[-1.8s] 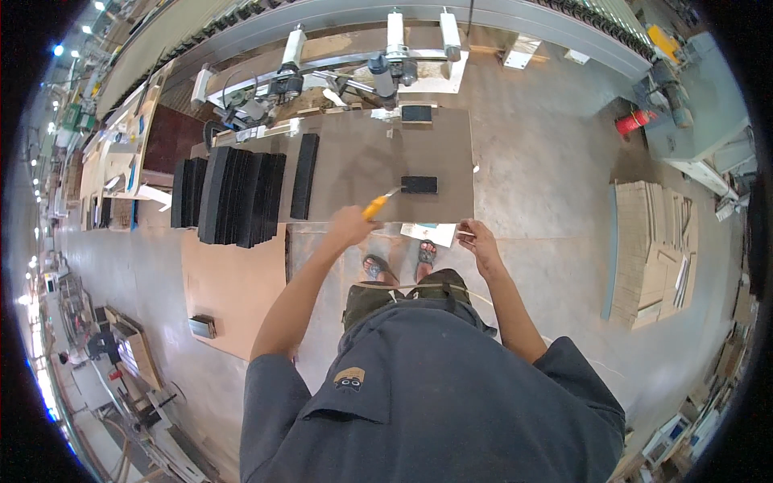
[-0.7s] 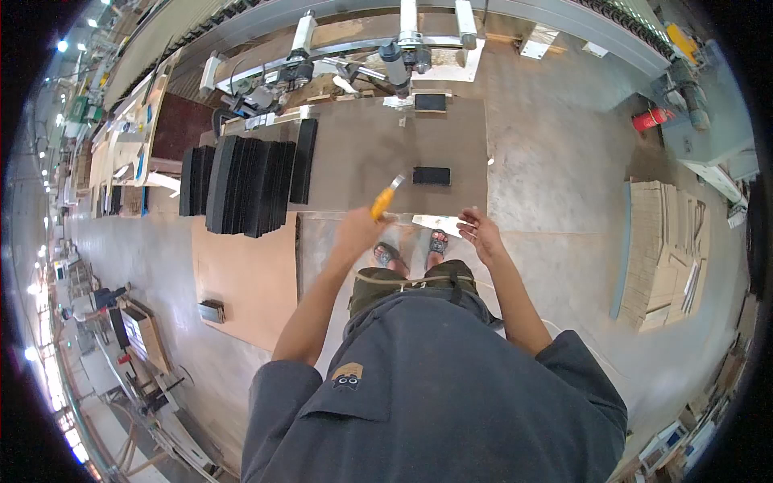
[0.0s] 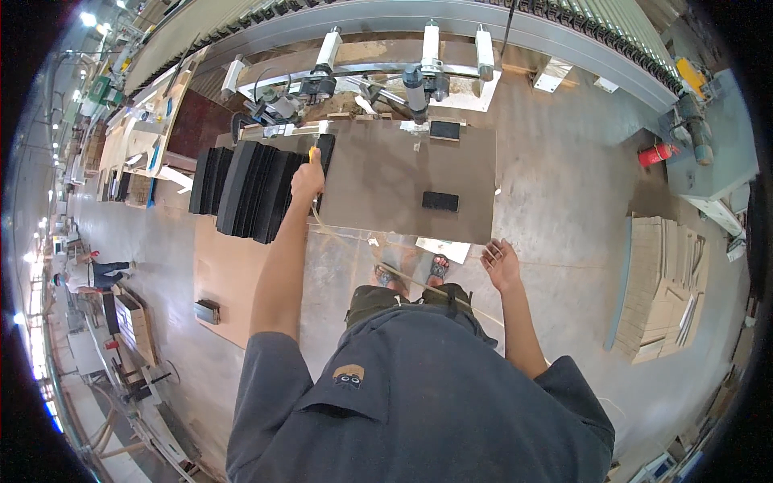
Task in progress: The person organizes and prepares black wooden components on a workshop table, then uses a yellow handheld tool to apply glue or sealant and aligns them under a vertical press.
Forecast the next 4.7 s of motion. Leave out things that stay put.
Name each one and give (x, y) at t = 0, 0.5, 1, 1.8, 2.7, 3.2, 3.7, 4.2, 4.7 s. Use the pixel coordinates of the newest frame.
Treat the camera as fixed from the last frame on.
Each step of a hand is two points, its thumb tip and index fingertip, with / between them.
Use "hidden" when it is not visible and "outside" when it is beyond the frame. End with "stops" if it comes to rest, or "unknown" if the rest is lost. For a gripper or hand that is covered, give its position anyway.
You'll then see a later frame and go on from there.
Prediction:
yellow air blow gun: (314, 155) (327, 139) (349, 141) (342, 137) (344, 135) (349, 120) (431, 171) (427, 111) (470, 130)
left hand: (315, 150)/(316, 180) (333, 135)/(328, 159) (357, 139)/(344, 160) (352, 135)/(339, 155) (351, 130)/(340, 152) (356, 117)/(349, 139) (433, 176)/(416, 183) (436, 115)/(413, 131) (479, 138)/(454, 146)

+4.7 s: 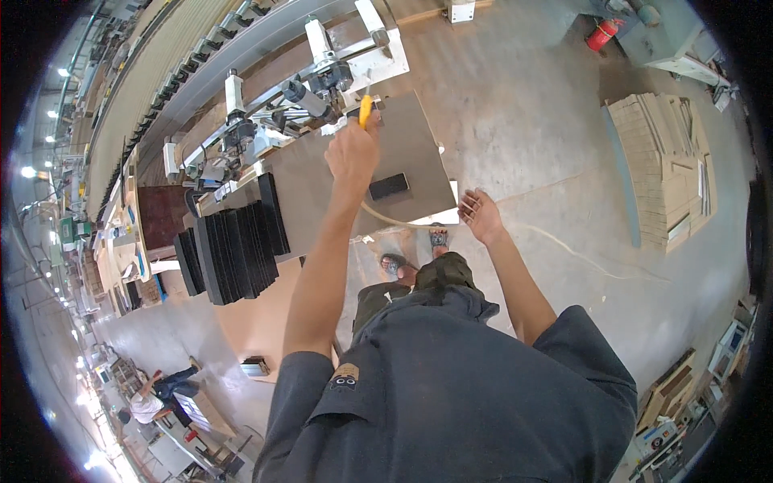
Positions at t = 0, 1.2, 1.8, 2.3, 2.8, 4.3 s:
yellow air blow gun: (365, 111) (346, 314) (392, 254) (449, 245) (453, 221) (497, 265)
left hand: (376, 114)/(360, 134) (345, 309)/(331, 337) (404, 264)/(373, 267) (458, 250)/(429, 256) (461, 228)/(442, 230) (445, 225)/(448, 235)
right hand: (477, 189)/(465, 192) (474, 190)/(464, 194) (473, 225)/(472, 229) (499, 211)/(501, 218) (510, 177)/(496, 181) (509, 267)/(499, 250)

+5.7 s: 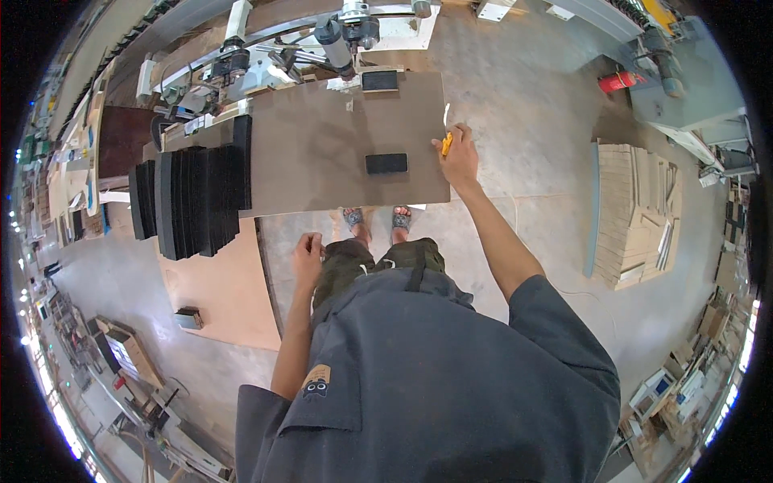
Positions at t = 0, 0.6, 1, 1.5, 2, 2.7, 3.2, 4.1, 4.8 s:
long black wooden strip: (243, 162) (243, 162) (243, 162) (244, 159) (253, 161) (270, 170) (264, 174) stops
long black wooden strip: (213, 199) (213, 199) (213, 199) (213, 199) (213, 199) (213, 199) (209, 202) (328, 131) (348, 131)
left hand: (318, 235)/(321, 238) (300, 217)/(302, 221) (262, 183)/(244, 176) (264, 176)/(244, 171) (271, 181)/(247, 174) (281, 202)/(257, 190) (227, 191)/(203, 188) (338, 131)/(327, 116) (345, 131)/(339, 107)
right hand: (434, 140)/(450, 130) (438, 144)/(454, 124) (447, 162)/(478, 148) (405, 197)/(418, 170) (398, 196)/(417, 162) (392, 197)/(416, 163) (400, 194)/(416, 162) (375, 193)/(397, 154) (362, 176)/(387, 144)

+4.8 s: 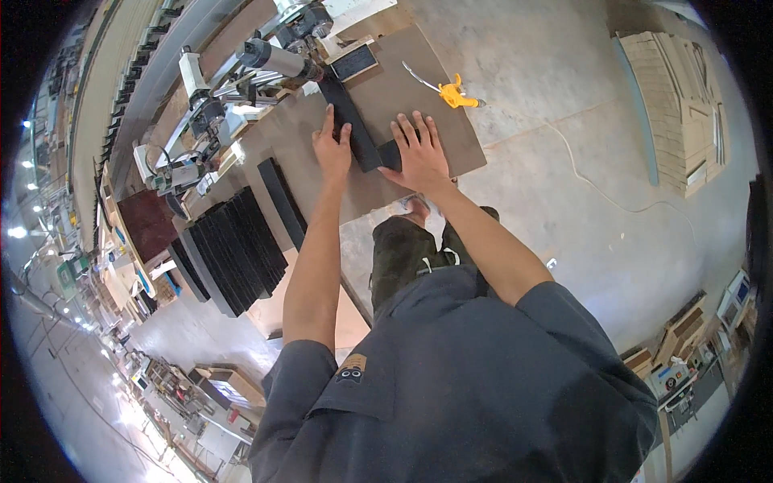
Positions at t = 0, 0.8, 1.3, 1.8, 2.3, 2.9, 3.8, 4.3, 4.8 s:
long black wooden strip: (350, 124) (327, 120) (344, 129) (366, 118) (365, 115) (365, 117) (351, 136) (335, 131) (364, 117)
left hand: (348, 125)/(330, 105) (336, 122)/(320, 105) (344, 129)/(329, 109) (363, 123)/(345, 102) (361, 117)/(340, 97) (357, 124)/(343, 102) (338, 148)/(339, 129) (324, 134)/(319, 123) (352, 125)/(336, 107)
right hand: (383, 167)/(396, 122) (373, 168)/(386, 124) (378, 171)/(392, 125) (393, 164)/(403, 118) (396, 162)/(405, 116) (371, 171)/(388, 135) (378, 165)/(395, 136) (381, 181)/(380, 124) (377, 178)/(383, 119)

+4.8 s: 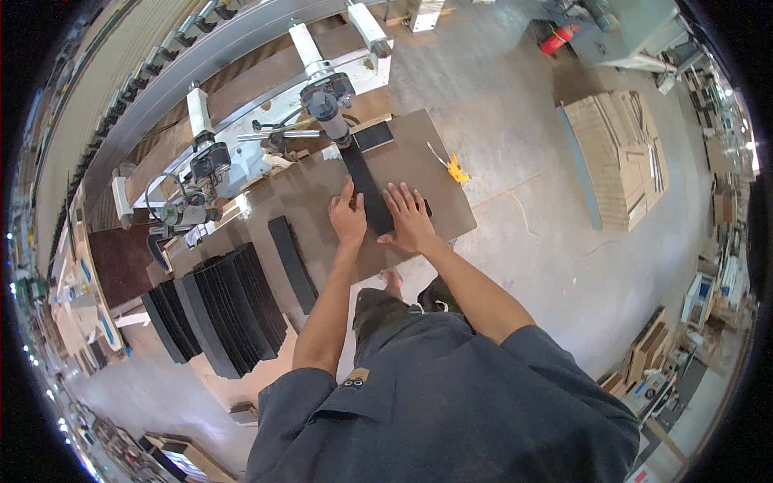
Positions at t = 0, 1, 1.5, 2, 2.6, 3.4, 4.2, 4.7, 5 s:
long black wooden strip: (366, 187) (376, 187) (373, 190) (372, 187) (375, 187) (337, 215) (293, 261) stops
long black wooden strip: (248, 301) (248, 301) (248, 301) (248, 301) (248, 301) (248, 301) (253, 304) (252, 300) (252, 284)
left hand: (359, 193)/(347, 175) (377, 189)/(364, 170) (372, 188)/(359, 169) (370, 188)/(357, 169) (391, 184)/(353, 171) (358, 230)/(319, 214) (268, 296)/(244, 296) (260, 297)/(241, 293) (266, 287)/(242, 280)
right hand: (378, 243)/(387, 190) (394, 235)/(402, 183) (391, 234)/(399, 180) unknown

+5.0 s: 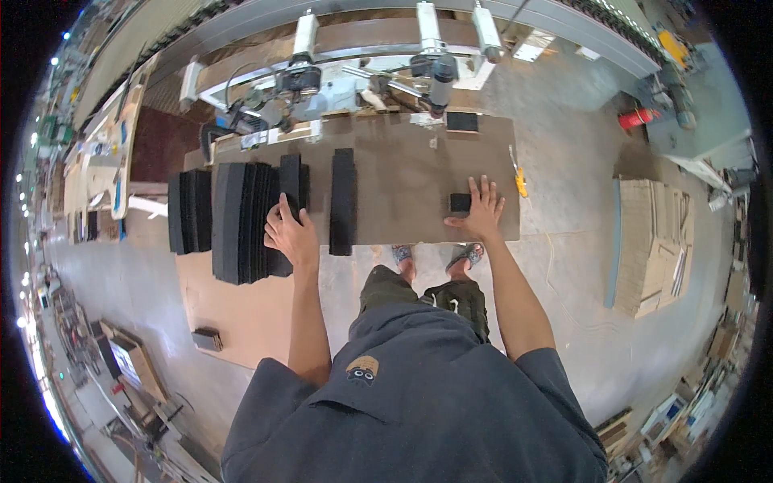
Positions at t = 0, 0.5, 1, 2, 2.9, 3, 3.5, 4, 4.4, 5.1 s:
long black wooden strip: (290, 203) (429, 160) (434, 164) (431, 168) (425, 167) (427, 168) (434, 168) (437, 161) (434, 179) (413, 165)
left hand: (303, 212)/(283, 195) (434, 163)/(415, 139) (431, 163)/(424, 137) (428, 166)/(419, 139) (425, 161)/(414, 134) (426, 161)/(414, 135) (435, 168)/(421, 143) (425, 172)/(414, 146) (425, 195)/(442, 156) (422, 181)/(399, 162)

